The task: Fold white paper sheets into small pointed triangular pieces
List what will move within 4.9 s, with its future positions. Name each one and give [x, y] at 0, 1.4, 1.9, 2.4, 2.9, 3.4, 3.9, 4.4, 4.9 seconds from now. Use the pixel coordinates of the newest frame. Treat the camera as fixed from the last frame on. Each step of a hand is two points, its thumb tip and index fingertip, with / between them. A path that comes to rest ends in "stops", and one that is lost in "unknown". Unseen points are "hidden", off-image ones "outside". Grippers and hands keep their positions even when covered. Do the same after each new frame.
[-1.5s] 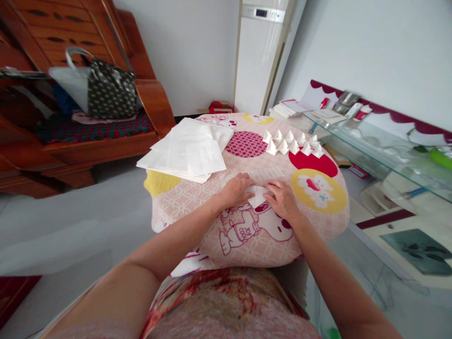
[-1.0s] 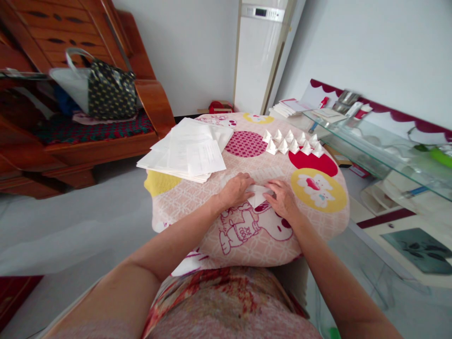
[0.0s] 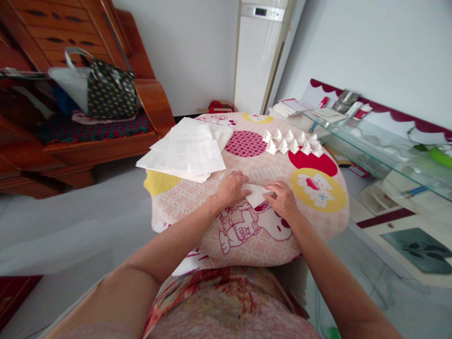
folded white paper: [256, 195] [262, 192] [251, 209] [251, 210] [256, 196] [258, 191] [253, 198] stops
left hand: [248, 192]/[247, 184] [266, 191]/[257, 194] [266, 193]/[259, 199] [266, 193]/[260, 200] [256, 190]/[253, 184] [255, 190]/[249, 193] [251, 192]/[250, 191] [245, 191]/[245, 192] [247, 193]/[247, 198]
right hand: [265, 194]/[263, 191] [259, 199]/[259, 199] [255, 213]/[252, 211] [255, 214]/[253, 210] [257, 202]/[261, 206] [255, 196]/[258, 201] [261, 192]/[255, 185] [263, 193]/[258, 194] [261, 194]/[259, 202]

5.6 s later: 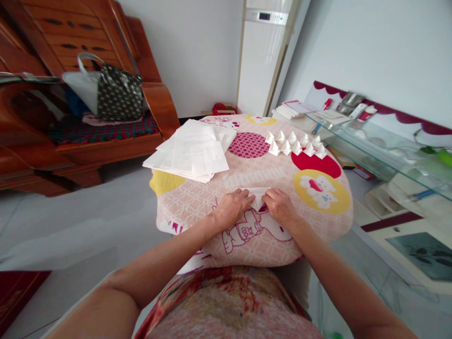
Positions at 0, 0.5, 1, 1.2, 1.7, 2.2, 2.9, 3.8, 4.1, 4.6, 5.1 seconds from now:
folded white paper: [257, 198] [255, 195] [253, 194] [252, 193] [254, 193] [249, 193] [251, 197] [259, 201] [261, 194] [258, 197] [254, 196]
left hand: [246, 203]/[251, 202] [259, 219]/[260, 203] [259, 218]/[260, 204] [259, 218]/[259, 204] [260, 218]/[259, 203] [259, 218]/[259, 204] [240, 199]/[237, 197] [252, 197]/[252, 196] [251, 189]/[256, 190] [249, 201]/[248, 206] [244, 202]/[245, 204]
right hand: [266, 198]/[263, 206] [268, 200]/[263, 206] [265, 192]/[260, 192] [263, 195]/[261, 195] [266, 195]/[268, 195] [261, 194]/[259, 195] [260, 196]/[257, 196] [269, 198]/[265, 195] [272, 192]/[272, 195] [267, 202]/[265, 209] [265, 202]/[262, 207]

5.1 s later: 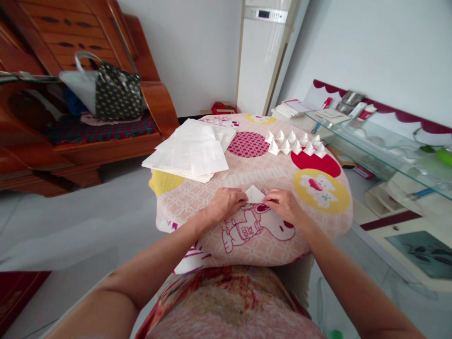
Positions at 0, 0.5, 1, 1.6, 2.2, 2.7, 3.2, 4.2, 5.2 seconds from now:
left hand: [244, 201]/[245, 204] [243, 195]/[241, 197] [243, 196]/[241, 197] [243, 195]/[240, 197] [246, 203]/[257, 203] [246, 204]/[258, 203] [246, 204]/[255, 205] [251, 198]/[254, 197] [238, 173]/[245, 169]
right hand: [266, 201]/[262, 206] [265, 197]/[264, 202] [265, 197]/[264, 202] [264, 197]/[264, 200] [270, 197]/[271, 200] [263, 199]/[258, 201] [272, 201]/[269, 203] [260, 200]/[259, 200] [265, 199]/[269, 198]

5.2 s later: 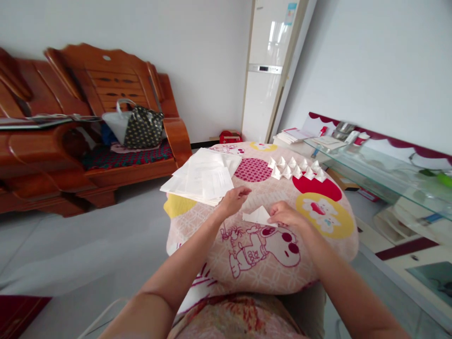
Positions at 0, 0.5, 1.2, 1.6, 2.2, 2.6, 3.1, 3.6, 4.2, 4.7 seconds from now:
folded white paper: [258, 217] [261, 178] [261, 180] [261, 182] [260, 184] [259, 185] [256, 183] [256, 181] [259, 186] [259, 185]
left hand: [244, 197]/[251, 194] [258, 176]/[254, 177] [254, 182]/[258, 180] [259, 179]/[257, 181] [259, 179]/[258, 181] [259, 180]/[257, 179] [257, 182]/[253, 178] [255, 175]/[252, 181] [260, 180]/[259, 186] [264, 185]/[260, 182]
right hand: [270, 222]/[274, 221] [259, 184]/[266, 190] [258, 187]/[260, 194] [259, 190]/[261, 196] [264, 181]/[258, 194] [263, 181]/[258, 194] [260, 181]/[259, 196] [257, 186]/[261, 197] [262, 181]/[260, 179] [264, 181]/[264, 184]

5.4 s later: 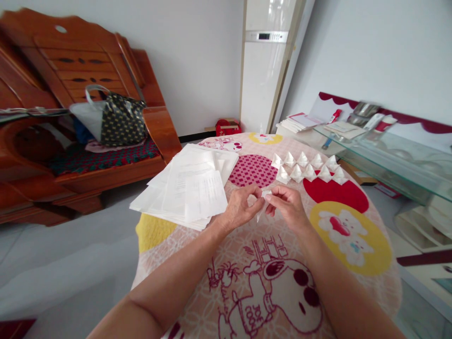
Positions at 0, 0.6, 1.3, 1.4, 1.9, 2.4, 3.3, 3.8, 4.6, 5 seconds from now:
folded white paper: [262, 202] [264, 206] [264, 208] [263, 208] [264, 207] [267, 206] [260, 210] [266, 193] [261, 199] [262, 203]
left hand: [264, 198]/[260, 202] [264, 201]/[261, 204] [268, 200]/[262, 205] [265, 194]/[262, 203] [265, 194]/[259, 202] [267, 195]/[258, 205] [268, 195]/[258, 204] [254, 186]/[252, 195] [257, 200]/[261, 198] [260, 204]/[263, 197]
right hand: [264, 195]/[270, 202] [267, 200]/[273, 207] [267, 200]/[269, 207] [266, 199]/[269, 206] [265, 199]/[267, 203] [268, 196]/[270, 200] [267, 197]/[269, 203] [282, 183]/[283, 191] [270, 196]/[265, 189] [268, 199]/[267, 201]

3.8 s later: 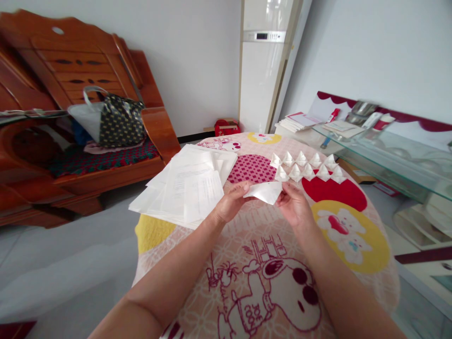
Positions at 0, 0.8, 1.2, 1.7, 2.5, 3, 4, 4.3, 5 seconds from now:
folded white paper: [264, 192] [259, 198] [260, 203] [262, 202] [262, 202] [262, 205] [264, 200] [265, 198] [262, 205]
left hand: [253, 186]/[250, 195] [256, 200]/[259, 197] [259, 204]/[261, 197] [269, 203]/[266, 199] [260, 201]/[258, 203] [261, 196]/[262, 198] [261, 202]/[260, 203] [259, 203]/[259, 206] [262, 192]/[256, 201]
right hand: [281, 182]/[281, 190] [268, 195]/[264, 188] [266, 198]/[266, 200] [268, 194]/[268, 197] [264, 196]/[268, 201] [264, 197]/[269, 204] [264, 199]/[268, 203] [263, 197]/[266, 203] [269, 189]/[268, 200]

